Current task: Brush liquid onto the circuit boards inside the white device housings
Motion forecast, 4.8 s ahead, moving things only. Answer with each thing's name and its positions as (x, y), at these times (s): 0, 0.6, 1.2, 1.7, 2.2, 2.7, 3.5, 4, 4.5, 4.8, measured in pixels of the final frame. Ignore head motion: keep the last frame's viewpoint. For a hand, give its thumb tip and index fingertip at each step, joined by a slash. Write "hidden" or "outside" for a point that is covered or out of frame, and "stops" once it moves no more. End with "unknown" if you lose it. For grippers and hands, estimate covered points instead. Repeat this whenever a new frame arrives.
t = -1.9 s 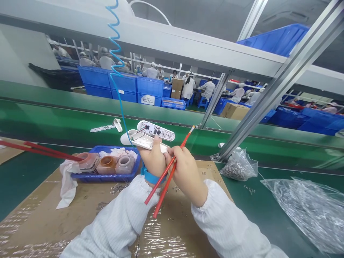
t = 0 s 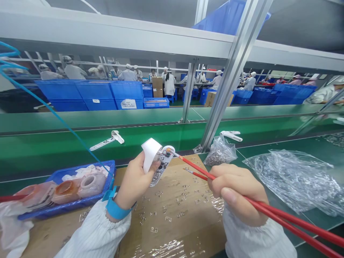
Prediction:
pair of red-handled brushes: (250, 199) (252, 192) (248, 197) (215, 206) (225, 207) (230, 190) (223, 194) (281, 175) (305, 170) (312, 175)
white device housing with circuit board: (158, 160) (165, 165) (165, 163) (158, 168) (159, 170) (160, 171) (163, 172) (146, 135) (157, 137) (157, 137)
white device housing with circuit board: (109, 140) (109, 140) (109, 140) (109, 140) (109, 140) (109, 140) (109, 140) (109, 140) (109, 140) (187, 130)
left hand: (161, 158)/(157, 152) (166, 163)/(163, 159) (166, 165)/(164, 158) (167, 161)/(163, 155) (170, 164)/(165, 157) (171, 163)/(166, 155) (172, 164)/(168, 157) (146, 126)/(144, 127) (166, 130)/(164, 130) (173, 131)/(171, 132)
right hand: (223, 189)/(220, 204) (258, 198)/(235, 205) (235, 193)/(223, 203) (212, 223)/(205, 222) (198, 199)/(198, 211) (209, 175)/(205, 189) (197, 182)/(197, 197) (264, 153)/(253, 169) (293, 148)/(278, 164) (291, 150)/(272, 165)

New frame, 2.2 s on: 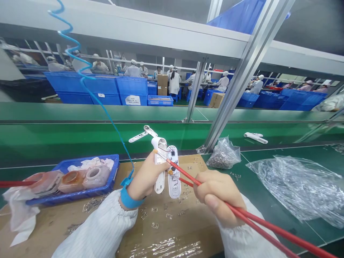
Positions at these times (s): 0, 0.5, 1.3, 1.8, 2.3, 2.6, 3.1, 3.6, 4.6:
pair of red-handled brushes: (234, 209) (240, 191) (231, 196) (295, 181) (321, 177) (329, 182) (239, 174) (201, 187) (207, 173)
white device housing with circuit board: (167, 167) (168, 168) (171, 169) (154, 131) (163, 133) stops
white device housing with circuit board: (144, 133) (144, 133) (144, 133) (144, 133) (144, 133) (192, 129) (207, 134) (196, 180) (213, 191)
left hand: (175, 161)/(169, 155) (176, 160)/(171, 153) (177, 162)/(173, 155) (150, 123)/(149, 123) (170, 128)/(168, 128) (177, 130)/(175, 130) (178, 140)/(171, 131) (181, 174)/(181, 172) (182, 170)/(177, 159)
right hand: (207, 198)/(205, 210) (218, 175)/(213, 189) (205, 182)/(203, 196) (277, 157)/(264, 173) (309, 154)/(291, 169) (306, 156)/(285, 170) (227, 146)/(218, 151) (187, 173)/(187, 174) (196, 160)/(201, 170)

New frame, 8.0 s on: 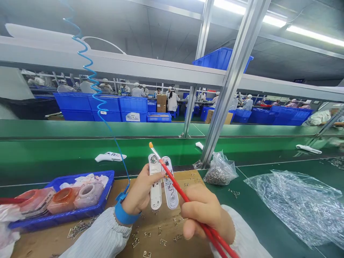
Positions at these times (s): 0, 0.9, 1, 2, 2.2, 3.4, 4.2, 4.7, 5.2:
pair of red-handled brushes: (196, 211) (238, 203) (234, 198) (186, 227) (186, 228) (175, 203) (172, 192) (222, 204) (256, 210)
white device housing with circuit board: (163, 182) (162, 179) (161, 179) (142, 164) (142, 165) (132, 169) (136, 168) (151, 155) (151, 155)
white device housing with circuit board: (111, 157) (111, 157) (111, 157) (111, 157) (111, 157) (111, 157) (111, 157) (111, 157) (193, 151)
left hand: (168, 171)/(160, 165) (167, 169)/(162, 165) (164, 168)/(161, 163) (144, 156)/(139, 151) (145, 156)/(139, 151) (141, 165)/(124, 163) (139, 161)/(129, 159) (141, 141)/(138, 138) (185, 149)/(183, 151)
right hand: (189, 241)/(188, 225) (238, 203)/(214, 201) (234, 199)/(211, 189) (179, 220)/(182, 223) (178, 220)/(181, 221) (164, 189)/(164, 190) (162, 183)/(171, 186) (208, 190)/(212, 200) (237, 197)/(241, 210)

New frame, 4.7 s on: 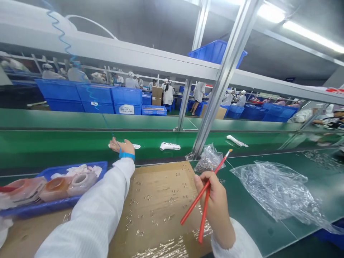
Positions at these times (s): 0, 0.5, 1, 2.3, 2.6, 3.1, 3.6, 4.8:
pair of red-handled brushes: (207, 188) (234, 192) (232, 193) (159, 202) (176, 185) (157, 189) (140, 196) (210, 201)
white device housing with circuit board: (170, 146) (181, 144) (171, 128) (111, 159) (109, 159) (110, 162) (109, 158) (148, 159)
left hand: (134, 132)/(132, 130) (178, 141)/(176, 143) (169, 135)/(162, 124) (130, 142)/(132, 139) (130, 144)/(120, 142) (127, 154)/(96, 152) (122, 147)/(107, 147) (154, 163)/(140, 143)
right hand: (195, 177)/(198, 185) (220, 182)/(222, 193) (218, 183)/(220, 195) (157, 195)/(153, 198) (168, 180)/(171, 184) (145, 175)/(156, 183) (135, 181)/(135, 187) (214, 223)/(202, 233)

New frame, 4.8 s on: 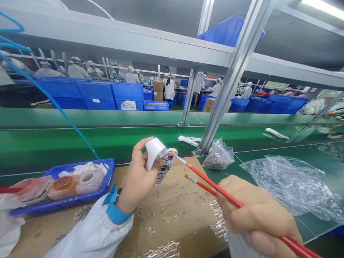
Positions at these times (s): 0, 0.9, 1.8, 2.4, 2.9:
pair of red-handled brushes: (242, 208) (246, 203) (217, 202) (204, 201) (210, 203)
white device housing with circuit board: (160, 158) (166, 166) (160, 168) (162, 169) (163, 170)
left hand: (164, 160)/(147, 140) (170, 166)/(155, 144) (164, 152)/(151, 142) (167, 156)/(154, 143) (169, 156)/(156, 144)
right hand: (256, 239)/(234, 246) (269, 237)/(258, 246) unknown

